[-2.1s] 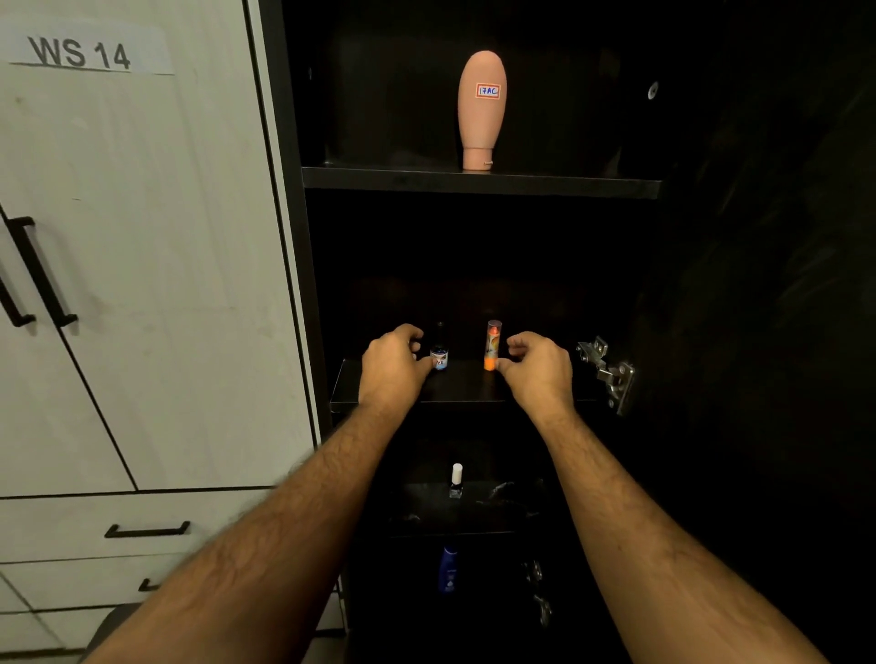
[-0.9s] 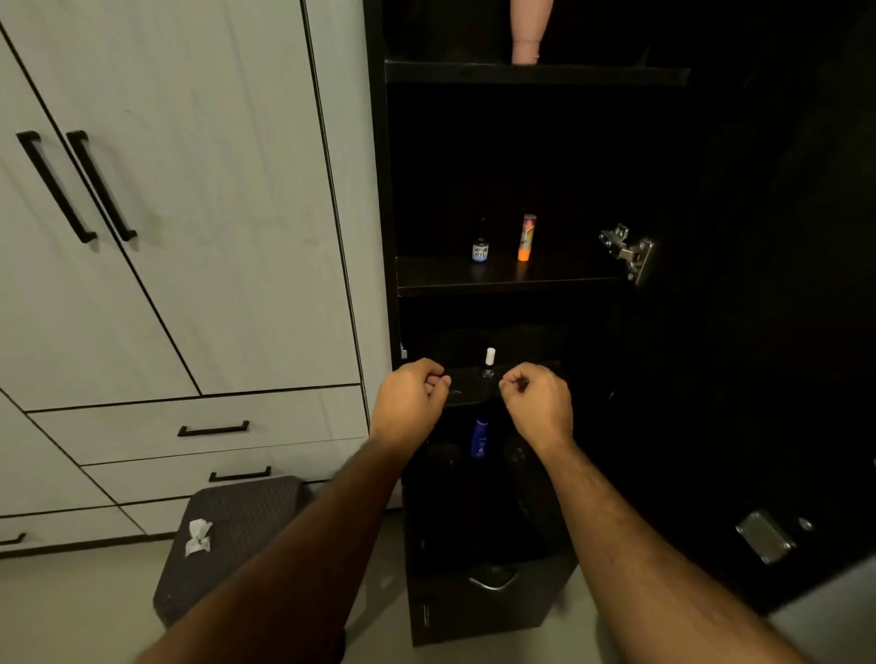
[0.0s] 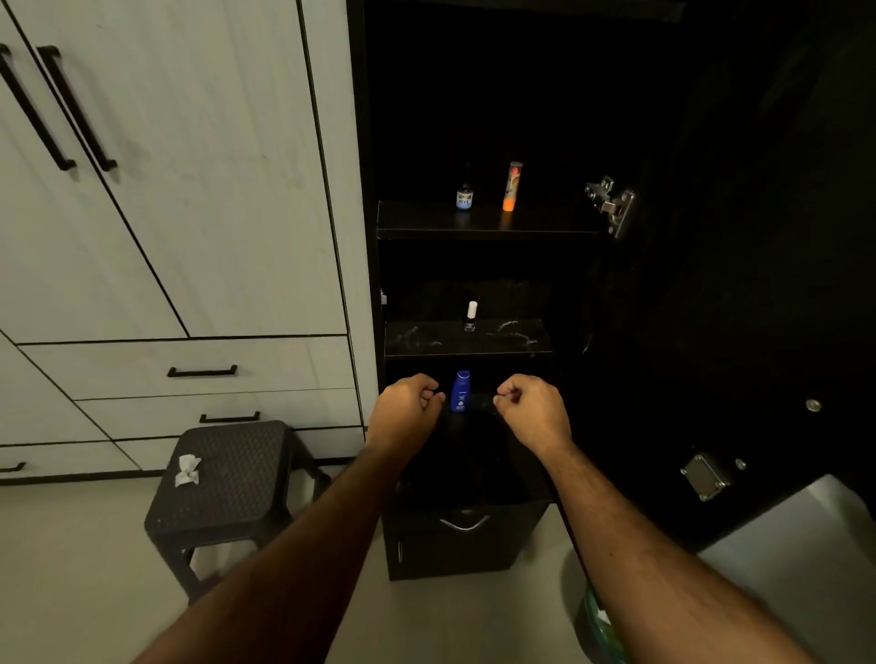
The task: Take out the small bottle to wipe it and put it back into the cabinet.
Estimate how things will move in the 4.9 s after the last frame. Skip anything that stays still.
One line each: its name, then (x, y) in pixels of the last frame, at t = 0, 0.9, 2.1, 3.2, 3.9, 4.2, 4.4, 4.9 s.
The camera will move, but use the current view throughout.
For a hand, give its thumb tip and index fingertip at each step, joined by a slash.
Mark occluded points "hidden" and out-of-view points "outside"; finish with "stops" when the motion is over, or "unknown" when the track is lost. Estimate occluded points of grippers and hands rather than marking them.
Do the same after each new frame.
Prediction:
small nail polish bottle with white cap: (471, 316) (471, 316) (470, 318) (295, 415) (212, 443) (220, 456) (227, 459) (236, 455)
left hand: (441, 393)/(439, 388) (443, 350)/(445, 339) (463, 331)/(465, 322) (289, 429)/(293, 421) (206, 453)/(209, 448) (214, 465)/(217, 460) (221, 467)/(224, 463) (225, 464)/(229, 459)
right hand: (496, 399)/(497, 394) (494, 354)/(493, 349) (474, 332)/(474, 324) (305, 428)/(304, 421) (216, 454)/(214, 448) (224, 465)/(224, 460) (230, 467)/(230, 462) (240, 463)/(242, 460)

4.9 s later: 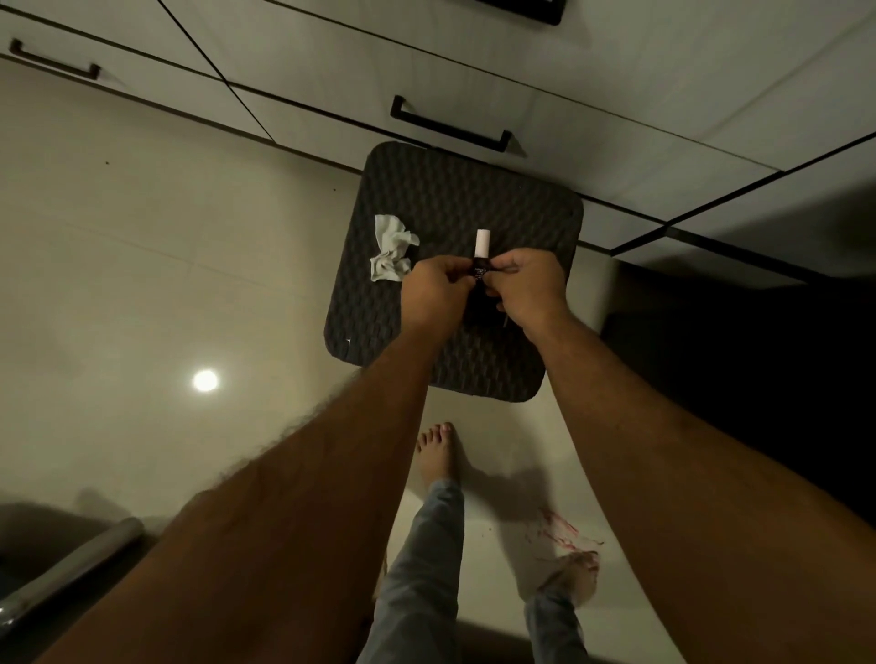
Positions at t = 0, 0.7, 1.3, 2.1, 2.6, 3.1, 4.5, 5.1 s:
crumpled white tissue: (393, 248) (394, 248) (490, 291) hidden hidden hidden hidden hidden
left hand: (467, 277)/(470, 261) (395, 261)/(376, 231) (480, 318)/(477, 304) unknown
right hand: (487, 274)/(487, 263) (480, 264)/(481, 251) (547, 320)/(541, 303) unknown

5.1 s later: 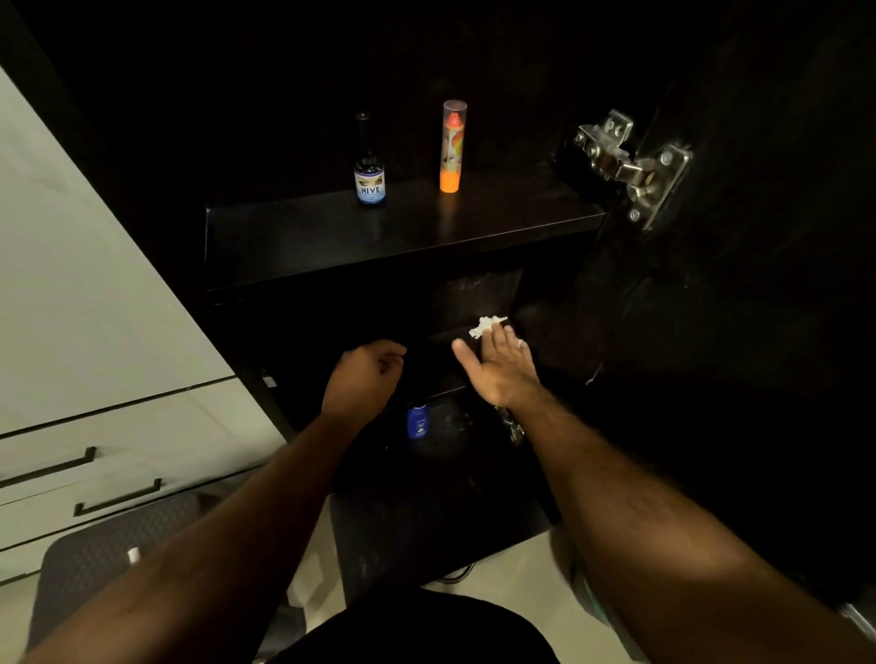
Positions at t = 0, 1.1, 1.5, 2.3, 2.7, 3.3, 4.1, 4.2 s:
crumpled white tissue: (489, 329) (498, 322) (501, 325) (459, 350) (478, 336) (421, 352) (427, 363) (449, 350)
left hand: (397, 359)/(403, 351) (403, 363)/(412, 355) (394, 363)/(401, 354) (385, 379)/(388, 363) (377, 403)/(379, 385) (348, 422)/(353, 402) (340, 439)/(342, 409) (342, 443)/(342, 413)
right hand: (458, 345)/(493, 329) (460, 329)/(497, 322) (456, 332)/(499, 325) (421, 386)/(433, 350) (436, 348)/(463, 339) (379, 367)/(415, 351) (411, 387)/(421, 362) (426, 371)/(444, 348)

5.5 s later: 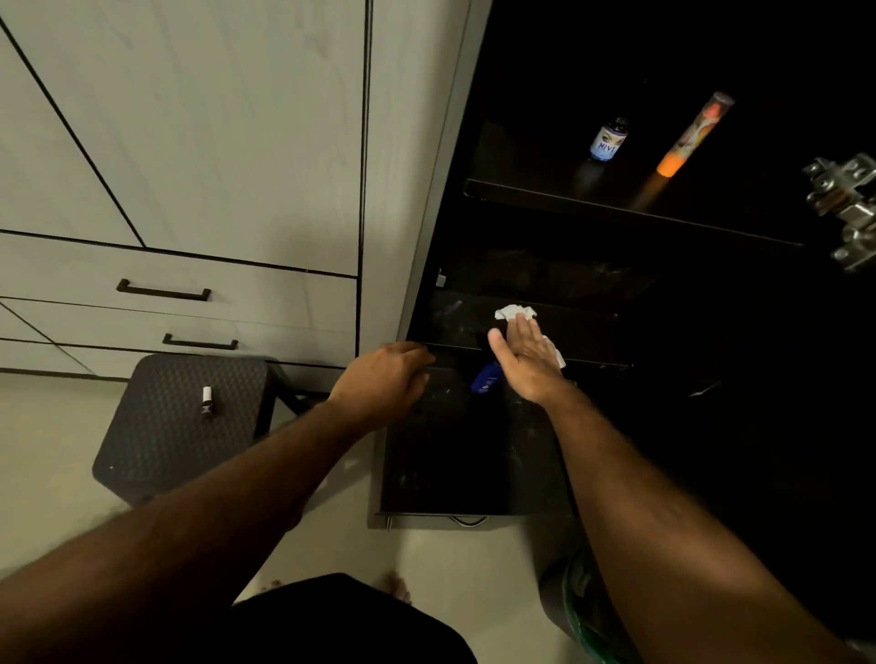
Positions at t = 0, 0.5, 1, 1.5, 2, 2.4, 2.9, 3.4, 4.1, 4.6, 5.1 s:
crumpled white tissue: (519, 319) (486, 310) (488, 300) (452, 307) (457, 310) (447, 297) (450, 299) (455, 323) (429, 330) (425, 339) (434, 323)
left hand: (430, 369)/(437, 348) (418, 376)/(426, 347) (409, 375)/(414, 347) (406, 363)/(412, 334) (406, 361)/(412, 333) (405, 357)/(409, 331) (398, 353)/(402, 326) (398, 351)/(403, 327) (397, 355)/(401, 329) (399, 355)/(401, 329) (415, 369)/(419, 349)
right hand: (491, 334)/(514, 320) (473, 323)/(486, 312) (454, 317)/(484, 301) (466, 354)/(448, 308) (458, 337)/(459, 303) (426, 337)/(430, 297) (434, 366)/(439, 293) (460, 342)/(461, 304) (436, 334)/(419, 313) (431, 335)/(425, 331) (436, 357)/(429, 345)

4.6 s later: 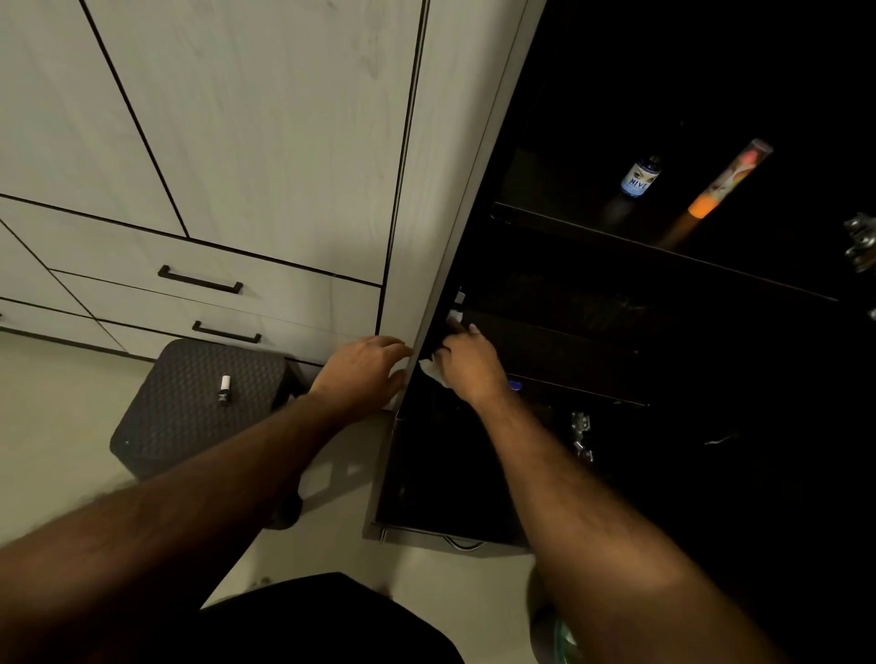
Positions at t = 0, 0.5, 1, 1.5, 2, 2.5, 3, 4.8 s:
crumpled white tissue: (438, 353) (449, 338) (516, 357) (590, 376) (626, 365) (623, 350) (554, 341) (627, 363)
left hand: (410, 365)/(416, 340) (425, 382)/(431, 362) (462, 394)/(467, 370) (496, 393)/(501, 371) (501, 383)/(506, 364) (497, 374)/(500, 356) (478, 373)/(484, 356) (539, 351)/(550, 341)
right hand: (445, 349)/(440, 346) (447, 372)/(442, 360) (514, 380)/(512, 359) (590, 390)/(586, 381) (637, 385)/(623, 382) (631, 351)/(626, 353) (528, 367)/(546, 337) (631, 369)/(644, 363)

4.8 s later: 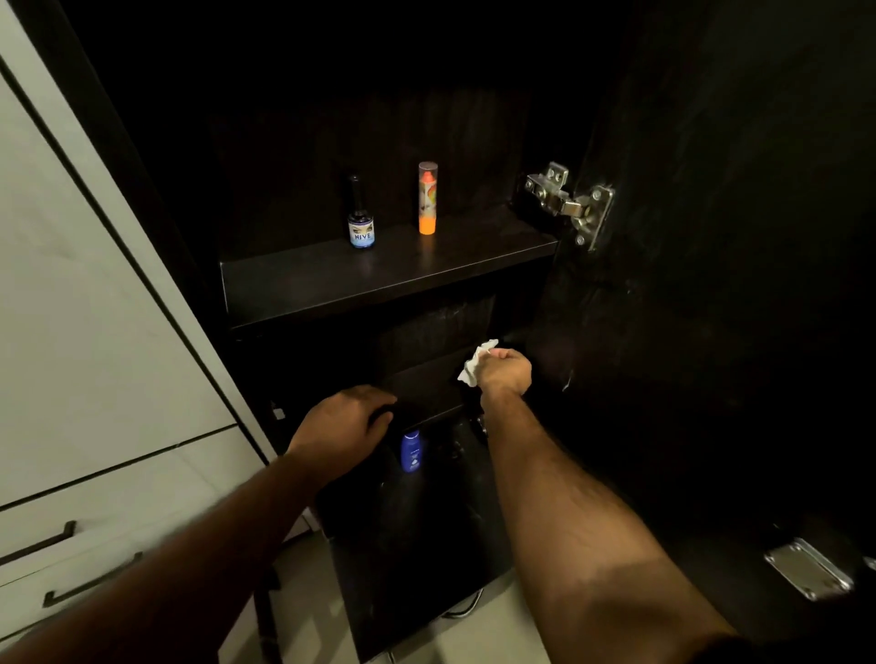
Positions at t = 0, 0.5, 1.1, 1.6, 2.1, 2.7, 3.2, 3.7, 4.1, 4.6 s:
crumpled white tissue: (476, 363) (472, 331) (466, 291) (487, 329) (449, 290) (443, 337) (441, 339) (432, 300) (428, 346) (464, 301)
left hand: (390, 408)/(396, 391) (400, 393)/(404, 376) (404, 403)/(406, 387) (399, 404)/(403, 387) (397, 404)/(403, 387) (397, 403)/(402, 388) (390, 400)/(395, 384) (393, 405)/(398, 389) stops

